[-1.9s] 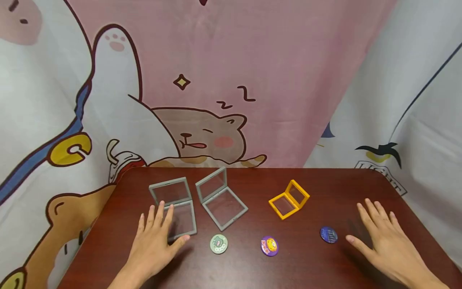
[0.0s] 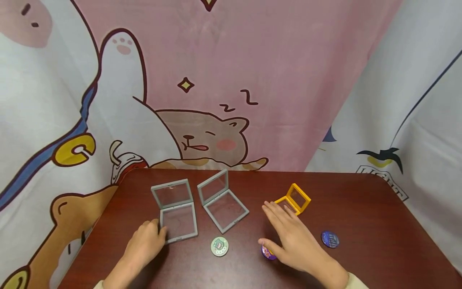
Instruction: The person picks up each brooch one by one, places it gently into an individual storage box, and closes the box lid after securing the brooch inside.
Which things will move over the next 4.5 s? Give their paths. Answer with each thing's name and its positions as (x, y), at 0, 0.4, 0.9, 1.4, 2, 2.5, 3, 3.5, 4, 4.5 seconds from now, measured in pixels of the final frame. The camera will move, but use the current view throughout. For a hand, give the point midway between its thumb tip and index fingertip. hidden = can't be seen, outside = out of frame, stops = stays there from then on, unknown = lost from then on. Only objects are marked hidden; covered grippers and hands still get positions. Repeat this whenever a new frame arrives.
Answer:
gray hinged display box: (176, 210) (176, 210) (176, 210) (176, 216) (177, 221) (176, 224) (178, 229) stops
round pale green brooch: (219, 246) (219, 246) (219, 246) (219, 247) (215, 247) (204, 231) (189, 231) (184, 237) stops
left hand: (166, 228) (164, 232) (166, 235) (166, 242) (168, 248) (169, 252) (169, 256) stops
right hand: (266, 224) (244, 231) (226, 248) (224, 252) (222, 253) (209, 236) (193, 233) (188, 238) (188, 236) (189, 202)

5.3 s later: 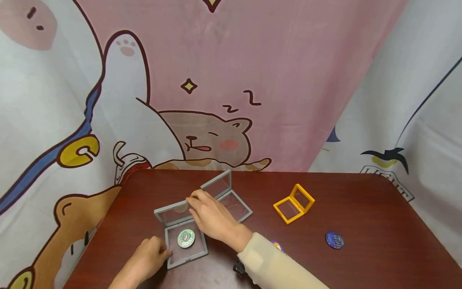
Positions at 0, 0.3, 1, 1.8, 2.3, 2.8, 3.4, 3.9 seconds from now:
right hand: (192, 204) (194, 207) (200, 222) (203, 239) (206, 247) (208, 252) stops

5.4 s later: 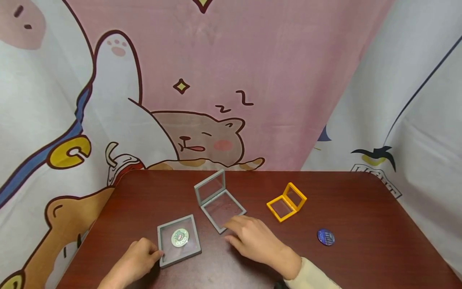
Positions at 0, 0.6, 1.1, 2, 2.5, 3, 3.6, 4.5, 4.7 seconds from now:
round purple and yellow brooch: (267, 248) (267, 248) (267, 248) (267, 248) (267, 248) (268, 248) (267, 249) (267, 229) (265, 225)
left hand: (163, 260) (166, 253) (175, 229) (205, 214) (213, 223) (213, 222) (216, 222) (215, 224) (216, 226)
right hand: (229, 235) (256, 235) (266, 244) (270, 252) (270, 253) (269, 252) (272, 253) (271, 231) (269, 226)

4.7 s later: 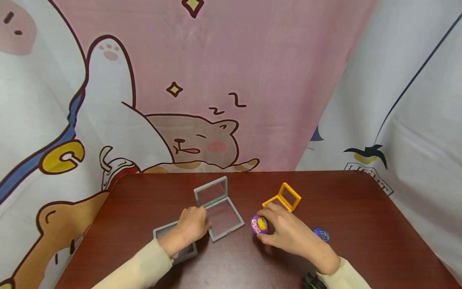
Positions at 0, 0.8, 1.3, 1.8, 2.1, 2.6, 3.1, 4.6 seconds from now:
gray hinged display box: (219, 207) (225, 217) (226, 220) stops
round purple and yellow brooch: (260, 225) (248, 218) (239, 219) (231, 224) (229, 226) (229, 230) stops
left hand: (212, 227) (214, 233) (214, 235) (214, 235) stops
right hand: (265, 226) (252, 219) (243, 220) (235, 225) (233, 227) (232, 233) (232, 235) (249, 201)

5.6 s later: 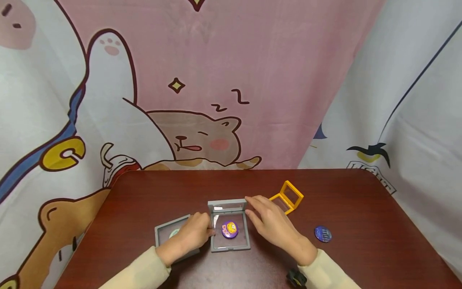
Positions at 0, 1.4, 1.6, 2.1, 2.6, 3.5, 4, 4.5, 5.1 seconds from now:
right hand: (251, 206) (251, 229) (251, 232) (251, 238) (251, 242) (251, 245) (251, 246) (252, 250) (254, 245)

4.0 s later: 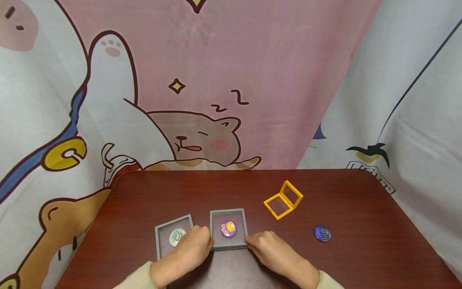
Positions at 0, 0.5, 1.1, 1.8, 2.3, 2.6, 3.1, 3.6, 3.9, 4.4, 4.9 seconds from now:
left hand: (215, 245) (215, 245) (214, 244) (215, 245) (215, 244) (214, 244) (228, 224) (249, 201) (260, 198) (268, 194) (271, 199)
right hand: (251, 245) (252, 249) (254, 244) (290, 231) (316, 230) (321, 229) (324, 231) (324, 234) stops

